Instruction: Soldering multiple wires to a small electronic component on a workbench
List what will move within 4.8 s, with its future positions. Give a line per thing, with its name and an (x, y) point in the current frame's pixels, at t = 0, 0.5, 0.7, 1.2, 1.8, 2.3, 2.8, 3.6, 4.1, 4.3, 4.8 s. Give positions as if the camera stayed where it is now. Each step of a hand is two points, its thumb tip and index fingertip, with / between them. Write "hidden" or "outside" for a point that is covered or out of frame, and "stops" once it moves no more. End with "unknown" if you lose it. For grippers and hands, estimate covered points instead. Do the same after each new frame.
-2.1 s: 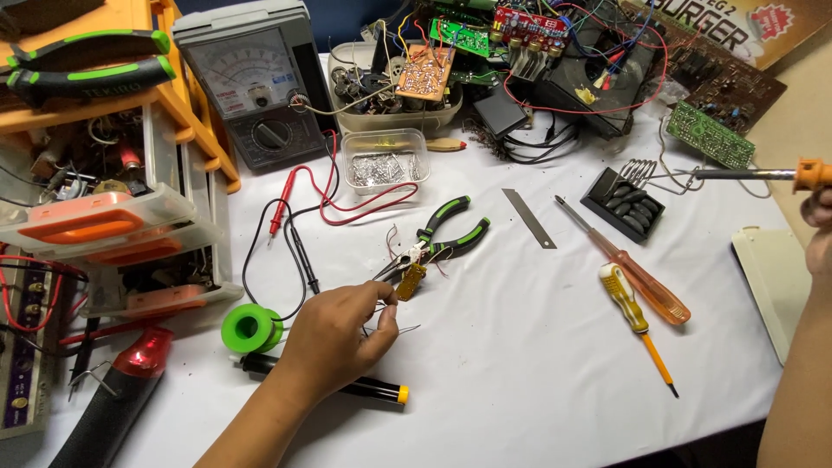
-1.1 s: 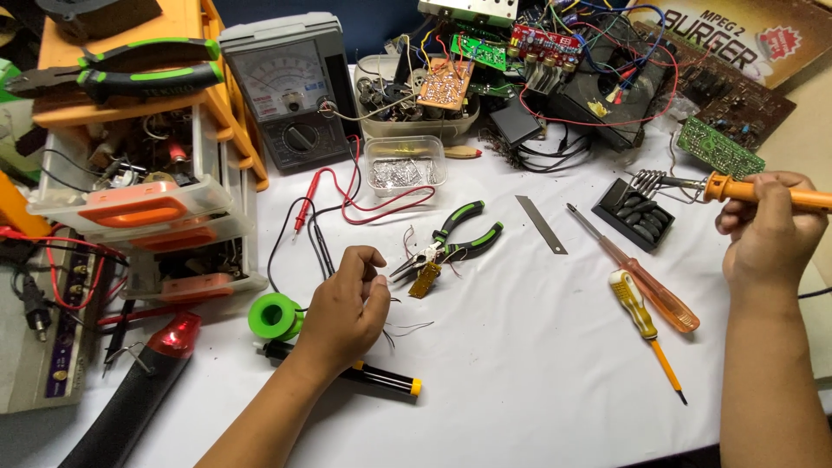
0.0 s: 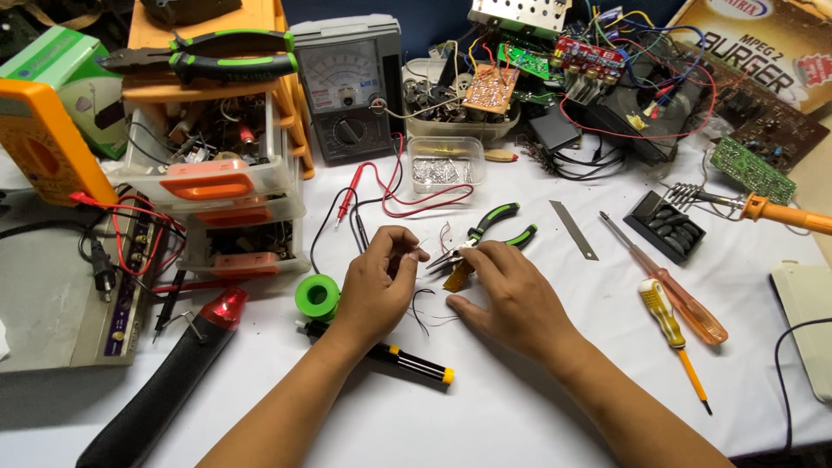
small yellow circuit board: (458, 276) (457, 276) (458, 276) (455, 277) (456, 275) (476, 261) (475, 230) (455, 253) (453, 258) stops
right hand: (453, 293)/(461, 250) (440, 291)/(464, 252) (442, 291)/(464, 253) (459, 299)/(457, 252) (463, 292)/(460, 254) (471, 287)/(475, 240) (475, 253)/(473, 211) (455, 273)/(452, 230) (453, 279)/(450, 237) stops

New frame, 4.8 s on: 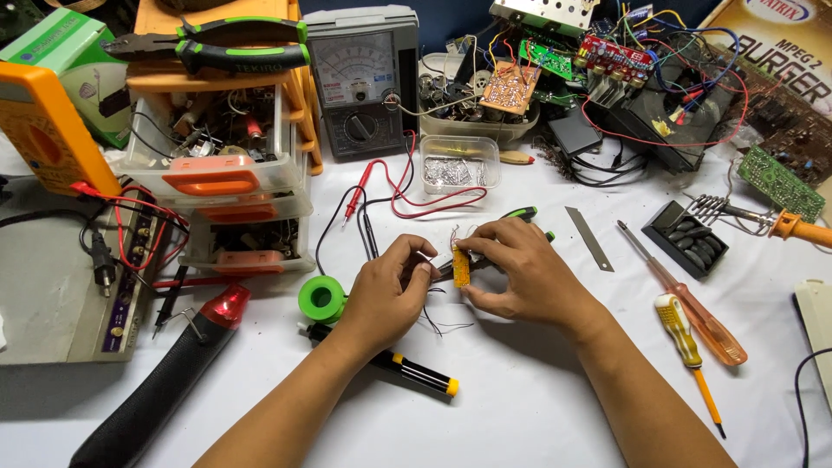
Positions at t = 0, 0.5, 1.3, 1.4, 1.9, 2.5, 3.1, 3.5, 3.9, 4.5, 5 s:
green and black needle-nose pliers: (477, 257) (485, 253) (485, 253) (485, 253) (487, 251) (487, 251) (492, 246) stops
short thin pale wire: (429, 263) (430, 250) hidden hidden hidden hidden hidden (466, 281) (474, 287) stops
left hand: (423, 268)/(435, 256) (420, 258)/(424, 242) (408, 255)/(429, 255) (411, 256)/(431, 255) (444, 277)/(439, 264) (442, 275)/(438, 265) (424, 274)/(446, 262) (456, 291)/(447, 272) (469, 293)/(471, 287) (455, 287)/(463, 282) (465, 296)/(465, 293)
right hand: (461, 290)/(460, 246) (479, 282)/(478, 229) (461, 298)/(467, 235) (472, 292)/(478, 228) (489, 286)/(490, 232) (493, 281)/(489, 231) (502, 258)/(500, 245) (473, 285)/(480, 267) (475, 284)/(484, 285) stops

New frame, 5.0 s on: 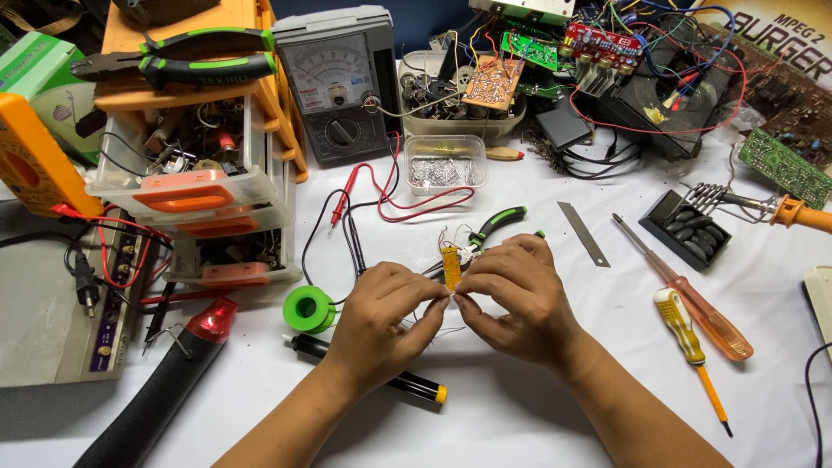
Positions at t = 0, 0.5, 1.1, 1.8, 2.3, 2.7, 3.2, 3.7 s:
short thin pale wire: (452, 294) (453, 297) (450, 297) (450, 287) (471, 261) (453, 279) (450, 290) hidden
left hand: (445, 301)/(445, 298) (449, 304)/(446, 302) (445, 301)/(440, 301) (429, 290)/(432, 285) (402, 266)/(391, 289) (442, 292)/(446, 274) (438, 291)/(441, 277) (438, 326)/(441, 309)
right hand: (455, 288)/(464, 291) (455, 292)/(468, 297) (449, 295)/(458, 295) (466, 282)/(467, 290) (480, 263)/(481, 265) (462, 279)/(465, 279) (459, 285)/(462, 288) (534, 361)/(534, 356)

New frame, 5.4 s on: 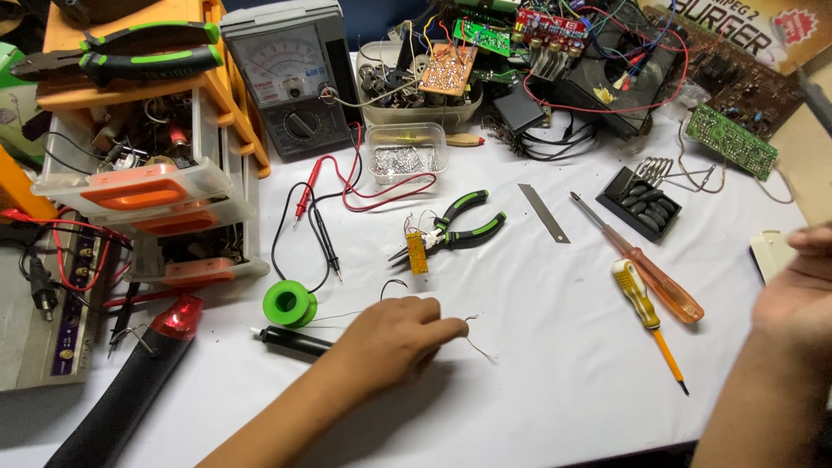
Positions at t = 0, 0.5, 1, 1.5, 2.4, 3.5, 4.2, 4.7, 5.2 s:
orange soldering iron: hidden (705, 161) (480, 196) (434, 199) (505, 196) (493, 195) (523, 188) (556, 261) (527, 273)
green solder spool: (290, 304) (317, 308) (259, 304) stops
left hand: (432, 341)/(454, 331) (473, 345)/(466, 348) (393, 245)/(400, 245) (398, 257)/(402, 256) (405, 259)/(408, 260) (398, 269)/(398, 279) (389, 260)/(386, 263) (374, 265)/(369, 278) (369, 269)/(367, 282)
right hand: outside/(822, 218) (721, 224)/(751, 204) (460, 264)/(484, 254) (404, 264)/(423, 258) (449, 251)/(478, 255) (438, 254)/(471, 254) (530, 245)/(547, 212) (601, 266)/(590, 253) (560, 273)/(548, 257)

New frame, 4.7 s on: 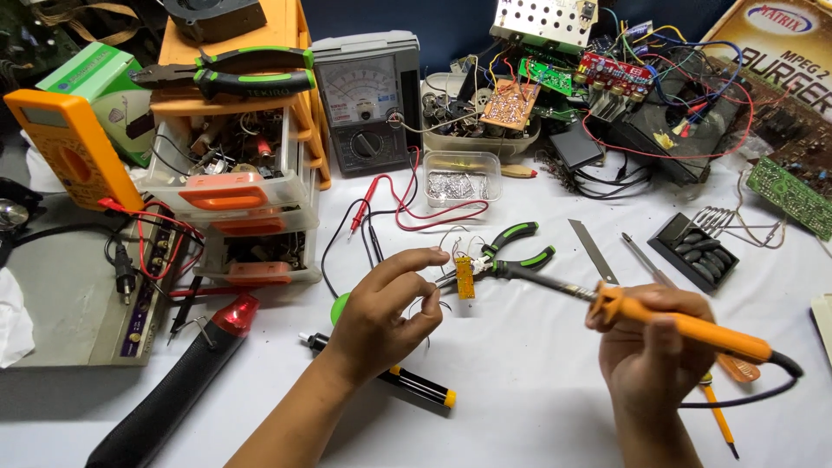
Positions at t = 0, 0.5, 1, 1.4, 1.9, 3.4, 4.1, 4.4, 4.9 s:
orange soldering iron: (611, 307) (577, 315) (573, 314) (574, 312) (573, 313) (571, 314) (572, 314) (575, 314) (608, 292)
right hand: (665, 319)/(651, 304) (616, 321)/(603, 302) (610, 318)/(595, 302) (615, 318)/(601, 303) (613, 320)/(600, 305) (612, 320)/(597, 306) (613, 320)/(600, 305) (618, 318)/(606, 306) (662, 303)/(641, 291)

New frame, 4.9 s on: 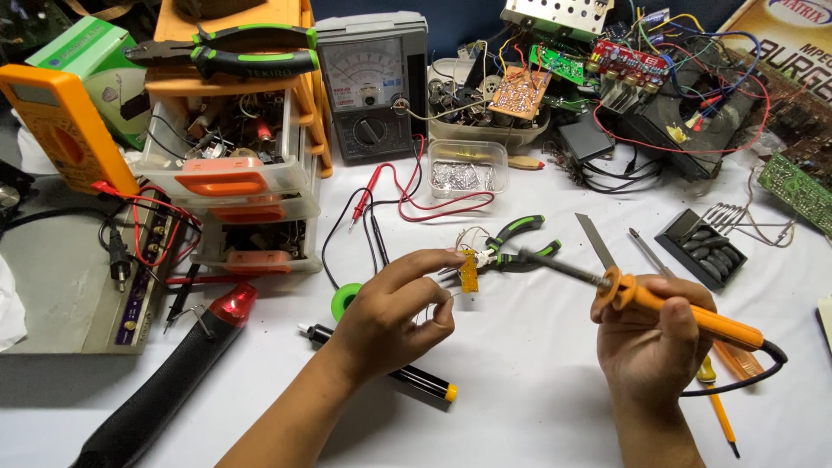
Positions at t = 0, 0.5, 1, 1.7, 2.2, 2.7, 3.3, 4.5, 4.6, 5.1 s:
orange soldering iron: (619, 290) (626, 244) (547, 234) (578, 227) (559, 256) (542, 269) (622, 239) (631, 261) (624, 270) (616, 287)
left hand: (441, 297)/(435, 308) (475, 320)/(466, 324) (489, 337)/(472, 347) (485, 353)/(470, 358) (488, 300)/(494, 315) (464, 282)/(462, 296) (453, 282)/(453, 281) (476, 305)/(458, 327) (476, 307)/(455, 329) (471, 306)/(450, 331)
right hand: (676, 303)/(654, 290) (631, 286)/(644, 276) (534, 290)/(548, 274) (553, 279)/(572, 268) (528, 302)/(556, 302) (532, 310)/(542, 310) (645, 289)/(647, 246) (661, 293)/(652, 265) (658, 293)/(647, 273) (644, 297)/(636, 286)

